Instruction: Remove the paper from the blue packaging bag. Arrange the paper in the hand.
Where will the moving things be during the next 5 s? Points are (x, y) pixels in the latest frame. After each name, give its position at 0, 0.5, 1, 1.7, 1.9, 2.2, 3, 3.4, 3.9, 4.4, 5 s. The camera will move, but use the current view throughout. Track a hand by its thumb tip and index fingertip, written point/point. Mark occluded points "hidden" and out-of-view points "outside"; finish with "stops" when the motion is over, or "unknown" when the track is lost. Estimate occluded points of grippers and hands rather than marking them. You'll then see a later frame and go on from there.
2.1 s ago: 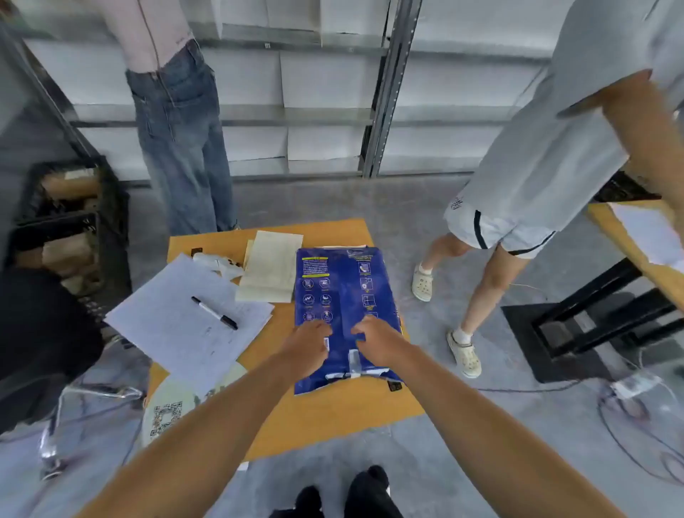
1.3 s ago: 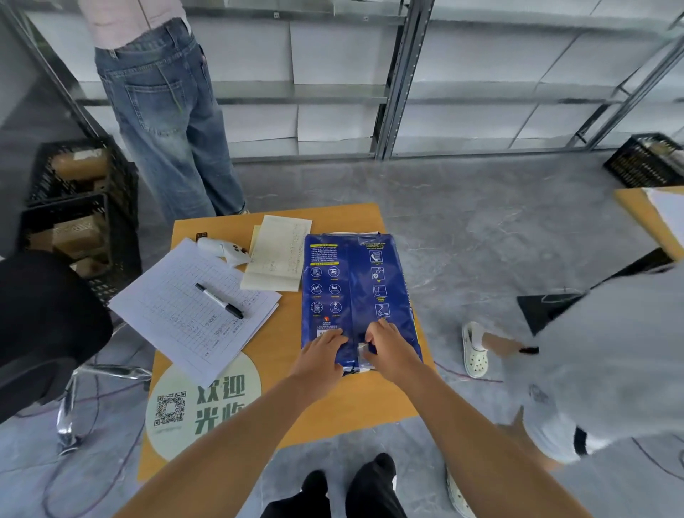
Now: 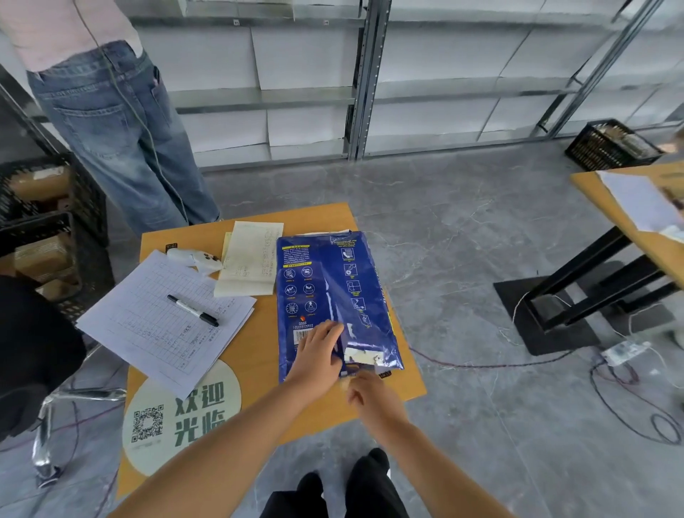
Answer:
blue paper packaging bag: (332, 303) (328, 305) (328, 304) (328, 289) stops
stack of white printer paper: hidden (338, 322) (338, 322) (338, 322) (338, 322) (324, 326) (326, 325) (320, 333) (314, 334) (321, 359) (322, 362)
left hand: (335, 354)/(344, 324) (378, 352)/(399, 344) (335, 397)/(340, 376) (271, 372)/(284, 359) (282, 371)/(290, 377) (286, 366)/(288, 378) (283, 367)/(282, 379) (275, 367)/(281, 381) (283, 367)/(283, 369) (285, 368)/(291, 384) (303, 368)/(302, 363)
right hand: (360, 390)/(350, 401) (380, 360)/(377, 337) (391, 348)/(392, 344) (385, 352)/(396, 346) (390, 351)/(390, 348) (391, 340)/(389, 336) (380, 342)/(387, 337) (383, 360)/(385, 348) (377, 342)/(377, 347) (383, 390)/(379, 382) (375, 369)/(377, 365)

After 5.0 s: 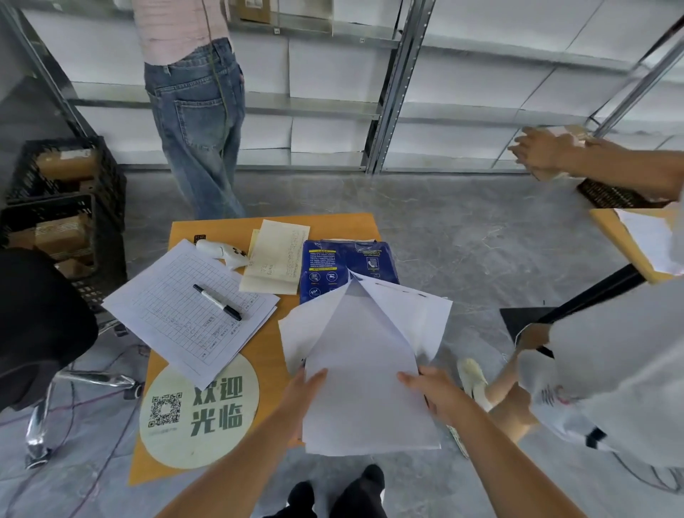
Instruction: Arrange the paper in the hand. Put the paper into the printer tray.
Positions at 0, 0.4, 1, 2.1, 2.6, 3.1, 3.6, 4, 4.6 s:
stack of white printer paper: (363, 363) (365, 380) outside hidden hidden hidden hidden hidden hidden
left hand: (327, 370)/(324, 365) (336, 393)/(327, 383) outside unknown
right hand: (396, 379)/(397, 376) (390, 392)/(393, 379) outside unknown

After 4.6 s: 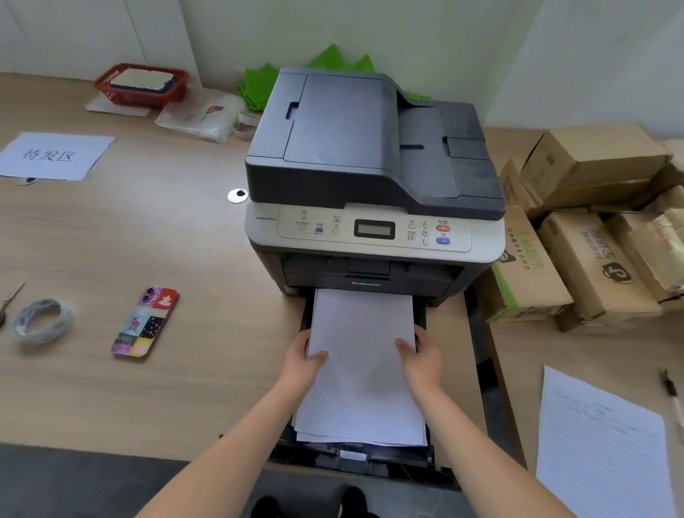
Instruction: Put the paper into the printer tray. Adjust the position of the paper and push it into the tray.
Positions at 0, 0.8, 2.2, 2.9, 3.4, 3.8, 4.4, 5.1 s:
left hand: (324, 354)/(322, 334) (323, 436)/(313, 356) (298, 394)/(291, 385) (293, 403)/(297, 382) (295, 400)/(295, 383) (303, 409)/(306, 383) (345, 436)/(313, 376) (327, 444)/(306, 406)
right hand: (400, 341)/(410, 327) (367, 415)/(391, 347) (428, 408)/(432, 391) (433, 414)/(426, 406) (429, 420)/(426, 394) (421, 408)/(425, 387) (432, 415)/(430, 388) (429, 403)/(422, 382)

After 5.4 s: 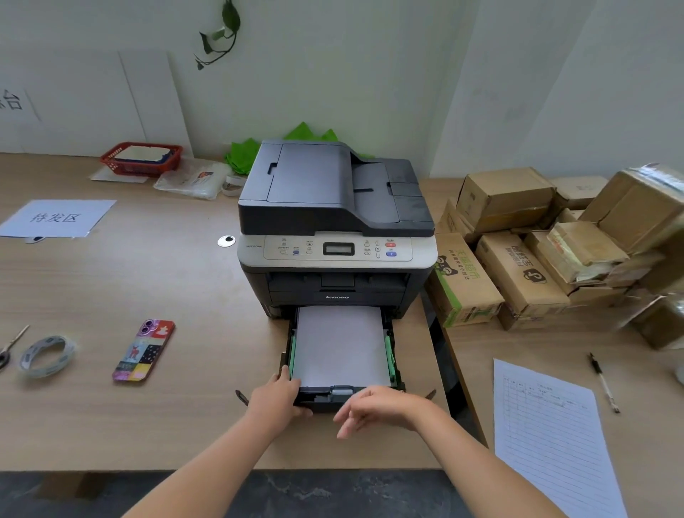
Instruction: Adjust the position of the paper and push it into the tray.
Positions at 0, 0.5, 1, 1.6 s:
stack of white printer paper: (341, 342) (341, 336) (340, 316) hidden
black printer paper tray: (341, 359) (341, 354) (339, 327) (337, 315)
left hand: (311, 411)/(294, 389) (322, 415)/(316, 425) (317, 365)/(316, 349) (318, 330)/(313, 323)
right hand: (354, 419)/(337, 430) (384, 409)/(389, 424) (373, 349)/(371, 356) (378, 325)/(370, 329)

